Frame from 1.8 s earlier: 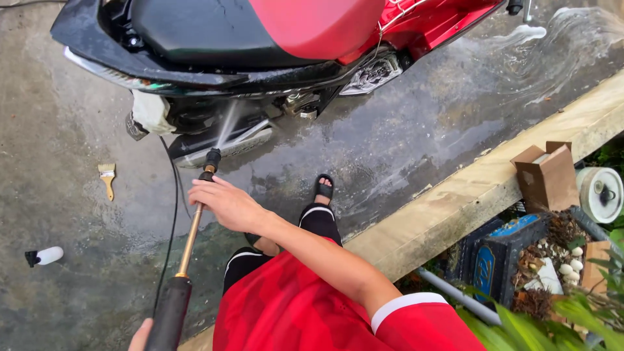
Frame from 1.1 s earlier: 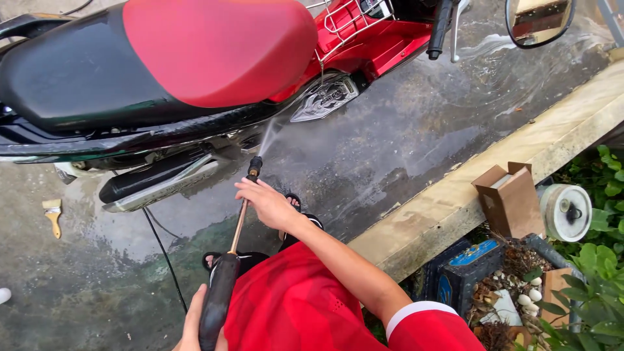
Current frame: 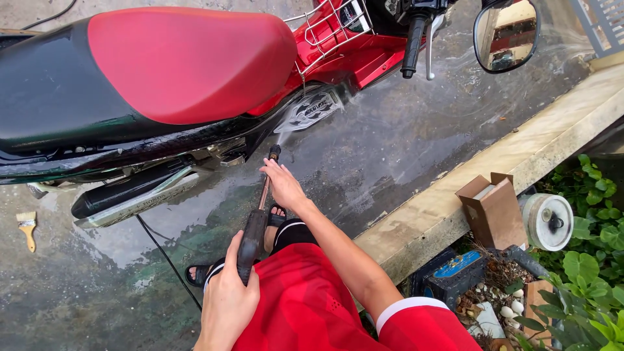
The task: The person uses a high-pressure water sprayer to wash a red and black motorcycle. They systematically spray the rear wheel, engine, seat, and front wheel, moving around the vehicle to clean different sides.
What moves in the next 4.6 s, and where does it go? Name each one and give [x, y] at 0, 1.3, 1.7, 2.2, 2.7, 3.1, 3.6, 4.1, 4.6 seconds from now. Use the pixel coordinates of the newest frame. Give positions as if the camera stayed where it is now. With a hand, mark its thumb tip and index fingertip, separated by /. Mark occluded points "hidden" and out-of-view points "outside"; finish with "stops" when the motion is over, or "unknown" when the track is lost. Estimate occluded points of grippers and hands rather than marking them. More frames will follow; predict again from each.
pressure washer spray gun: [260, 211] [269, 201] [271, 200] [271, 198] [266, 205] [278, 209] [265, 219] [213, 229] [262, 250]
left hand: [252, 272]/[236, 229] [256, 259]/[245, 215] [257, 259]/[246, 214] [255, 257]/[245, 212] [247, 278]/[238, 219] [246, 288]/[251, 223] [230, 307]/[235, 241] [174, 329]/[168, 271] [207, 347]/[218, 281]
right hand: [272, 181]/[262, 169] [285, 176]/[275, 164] [286, 173]/[277, 162] [288, 170]/[279, 159] [282, 163]/[276, 150] [300, 162]/[295, 149] [284, 164]/[277, 152] [243, 149]/[231, 133] [301, 175]/[295, 160]

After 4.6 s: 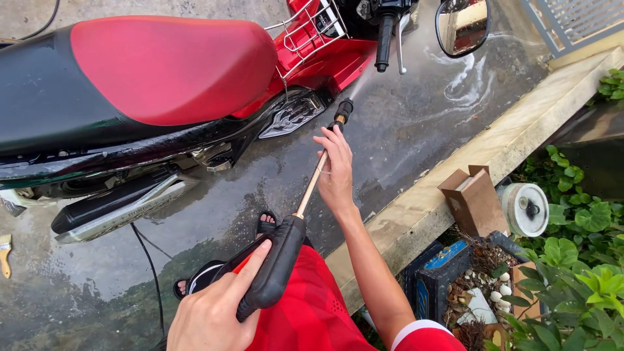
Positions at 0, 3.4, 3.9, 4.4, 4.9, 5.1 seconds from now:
pressure washer spray gun: [297, 216] [280, 151] [292, 40] outside [265, 43] [259, 61]
right hand: [321, 153]/[317, 138] [334, 2]/outside outside outside outside outside

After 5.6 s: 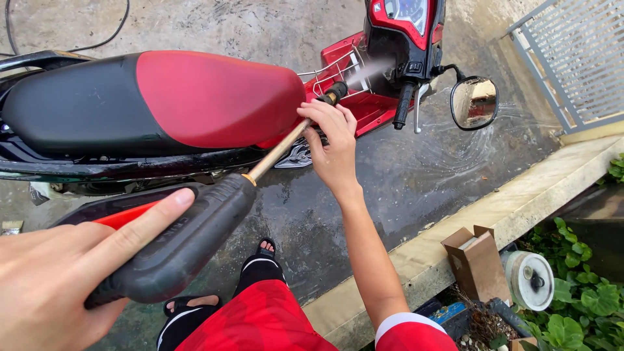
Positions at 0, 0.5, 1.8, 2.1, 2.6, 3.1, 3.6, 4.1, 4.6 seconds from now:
pressure washer spray gun: [248, 180] [258, 201] [243, 200] [249, 221] [245, 259] [181, 285] outside outside outside
left hand: [115, 286]/[176, 201] [149, 291]/[203, 214] [125, 342]/[185, 251] [141, 327]/[200, 263] [156, 338]/[209, 279] outside/[125, 330] outside outside outside
right hand: [303, 128]/[301, 111] [303, 159]/[303, 145] [270, 139]/[267, 122] [274, 168]/[271, 151] [264, 221]/[260, 210] [219, 232]/[212, 218] outside outside outside

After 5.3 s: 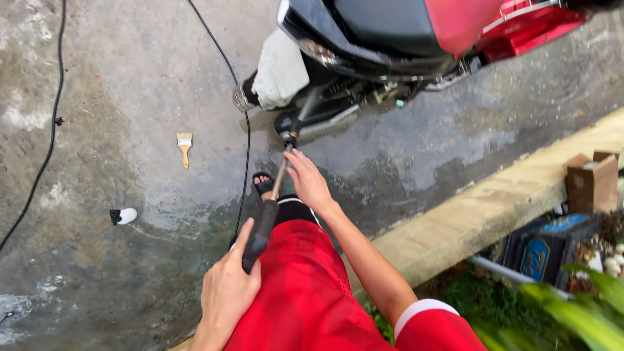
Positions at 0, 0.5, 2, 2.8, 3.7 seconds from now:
pressure washer spray gun: [272, 201] [246, 222] outside outside outside
left hand: [255, 263]/[247, 217] [221, 286]/[218, 242] outside outside outside
right hand: [291, 172]/[288, 155] [260, 209]/[256, 186] [94, 9]/outside outside outside

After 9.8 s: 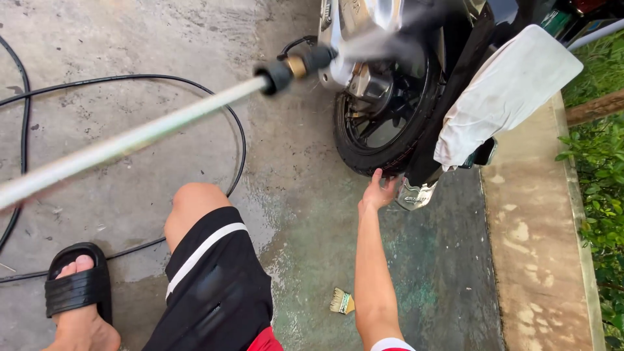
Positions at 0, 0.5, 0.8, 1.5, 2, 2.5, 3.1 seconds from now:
pressure washer spray gun: hidden [145, 245] [313, 219] [351, 205] [358, 200] stops
right hand: [378, 170]/[396, 168] [367, 173]/[388, 172] [325, 216]/[338, 210] [384, 220]/[361, 202] [370, 177]/[373, 161] [370, 179]/[372, 164] [373, 186]/[376, 169]

